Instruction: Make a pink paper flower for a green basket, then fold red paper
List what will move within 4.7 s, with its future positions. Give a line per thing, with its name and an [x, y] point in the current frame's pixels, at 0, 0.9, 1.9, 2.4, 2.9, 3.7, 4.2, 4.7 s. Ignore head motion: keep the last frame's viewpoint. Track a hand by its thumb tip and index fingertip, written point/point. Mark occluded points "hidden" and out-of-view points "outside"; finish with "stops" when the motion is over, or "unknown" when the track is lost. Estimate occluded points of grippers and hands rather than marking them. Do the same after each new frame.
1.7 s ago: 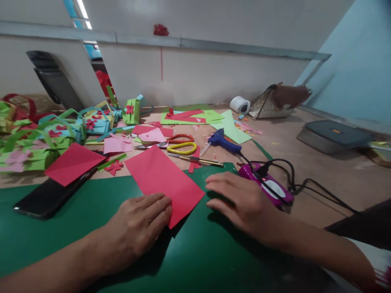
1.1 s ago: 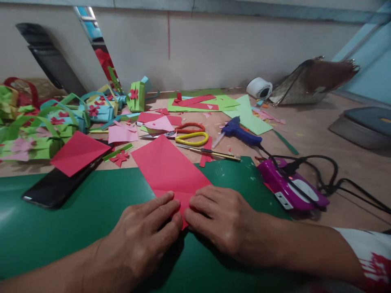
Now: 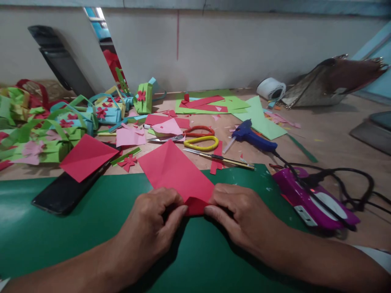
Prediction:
red paper sheet: [175, 177] [179, 173] [180, 171] [180, 169] [181, 169] [181, 170] [180, 170] [177, 169]
left hand: [182, 203]/[178, 220] [181, 190]/[177, 202] [179, 185]/[177, 193] [187, 179]/[180, 186] [187, 177]/[181, 184] [185, 179]/[180, 184] [185, 179]/[180, 184] [184, 182]/[185, 188]
right hand: [205, 205]/[214, 219] [223, 203]/[229, 211] [227, 198]/[228, 211] [228, 195]/[230, 208] [229, 193]/[231, 208] [228, 193]/[229, 206] [227, 194]/[229, 205] [217, 212]/[205, 203]

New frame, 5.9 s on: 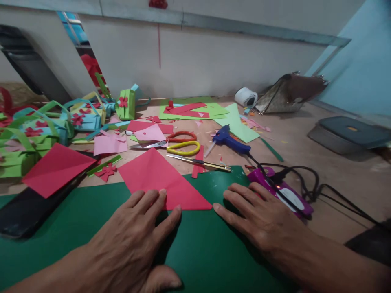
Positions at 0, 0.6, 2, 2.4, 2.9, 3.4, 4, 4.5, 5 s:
red paper sheet: [162, 179] [158, 180] [158, 180] [154, 184] [155, 183] [166, 187] [157, 185] [139, 201] outside
left hand: [184, 285]/[179, 215] [166, 264]/[168, 211] [157, 248]/[159, 201] [158, 209]/[158, 207] [171, 250]/[169, 208] [168, 256]/[170, 211] [169, 238]/[168, 217] [141, 202]/[161, 211] [138, 255]/[152, 215]
right hand: [233, 220]/[217, 210] [201, 216]/[194, 210] [202, 214]/[200, 216] [204, 218]/[203, 224] [191, 203]/[193, 180] [185, 196]/[190, 192] [217, 216]/[210, 222] [211, 216]/[208, 215] [201, 198]/[195, 157]

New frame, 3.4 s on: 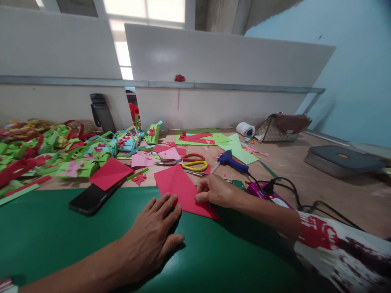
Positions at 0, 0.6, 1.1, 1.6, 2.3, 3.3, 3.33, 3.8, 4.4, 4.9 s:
red paper sheet: [182, 190] [176, 188] [168, 190] [183, 242] [190, 239] [177, 197] [177, 198] [178, 197] stops
left hand: [184, 238]/[184, 209] [184, 228]/[183, 214] [171, 190]/[181, 200] [169, 219]/[178, 195] [161, 239]/[176, 236] [168, 215]/[166, 225] [168, 215]/[166, 225] [166, 220]/[163, 221] [167, 209]/[156, 224] [164, 209]/[155, 222]
right hand: [196, 199]/[200, 198] [220, 214]/[216, 221] [214, 203]/[213, 206] [208, 195]/[203, 165] [203, 224]/[194, 228] [190, 206]/[200, 217] [189, 206]/[200, 216] [190, 204]/[198, 214] [190, 205]/[203, 215] [190, 205]/[203, 213]

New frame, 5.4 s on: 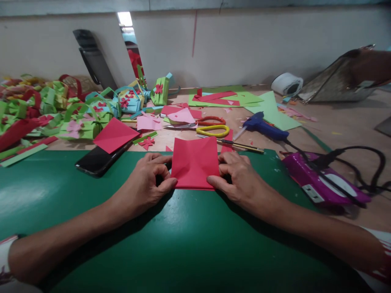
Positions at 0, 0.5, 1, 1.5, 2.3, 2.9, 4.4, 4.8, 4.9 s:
metal utility knife: [235, 145] [235, 145] [235, 145] [235, 145] [235, 145] [235, 145] [235, 145] [235, 145] [228, 140]
left hand: [175, 178]/[165, 188] [176, 179]/[167, 188] [176, 179]/[165, 189] [178, 180]/[193, 179] [165, 189]/[183, 191] [143, 186]/[169, 192] [194, 164]/[198, 166] [201, 157]/[207, 161] [199, 163]/[213, 156]
right hand: [209, 175]/[225, 186] [208, 177]/[225, 187] [212, 178]/[226, 189] [214, 189]/[195, 186] [221, 201]/[204, 192] [242, 202]/[222, 194] unknown

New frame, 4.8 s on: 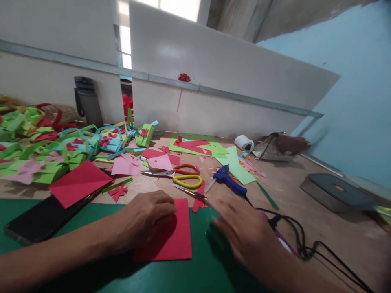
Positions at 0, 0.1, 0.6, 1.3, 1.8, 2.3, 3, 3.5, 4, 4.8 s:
red paper sheet: [168, 230] [168, 229] [166, 229] [171, 251] [162, 246] [158, 241] [159, 234] [164, 234] [160, 233] [157, 233]
metal utility knife: [194, 193] [198, 195] [205, 193] [206, 204] [205, 219] [208, 217] [206, 251] [204, 247] [199, 253] [194, 259]
left hand: [171, 216]/[177, 221] [168, 225]/[182, 216] [170, 214]/[165, 180] [162, 214]/[167, 201] [150, 207]/[157, 193] [144, 202]/[146, 193] [149, 202]/[147, 195] [149, 218]/[166, 204] [148, 250]/[176, 233] [151, 250]/[174, 233]
right hand: [211, 210]/[208, 202] [211, 203]/[209, 199] [231, 208]/[215, 199] [230, 217]/[216, 209] [230, 228]/[219, 232] [234, 229]/[220, 224] [235, 252]/[219, 259] [235, 249]/[217, 251] [236, 262]/[209, 258] [218, 274]/[201, 263]

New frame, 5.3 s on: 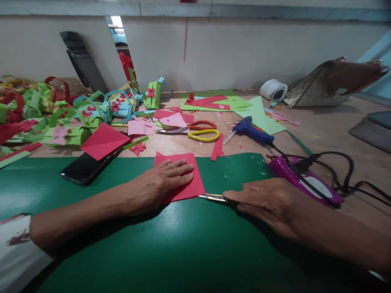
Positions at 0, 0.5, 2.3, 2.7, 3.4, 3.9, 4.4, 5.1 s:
red paper sheet: [179, 177] [178, 176] [180, 174] [179, 174] [182, 171] [179, 147] [155, 126] [148, 135]
metal utility knife: [215, 197] [206, 195] [191, 199] [179, 205] [202, 146] [216, 146] [205, 143] [206, 142]
red paper triangle: hidden hidden hidden hidden hidden [179, 183] [179, 183] [185, 162]
left hand: [174, 188]/[194, 177] [173, 188]/[195, 177] [167, 183]/[189, 178] [167, 184]/[189, 178] [169, 178]/[168, 148] [159, 144]/[157, 137] [139, 131]/[137, 123] [172, 172]/[177, 153]
right hand: [237, 205]/[222, 201] [227, 202]/[214, 200] [213, 203]/[201, 202] [206, 210]/[198, 216] [218, 155]/[206, 141] [231, 156]/[218, 136] [210, 164]/[203, 158] [204, 165]/[200, 178]

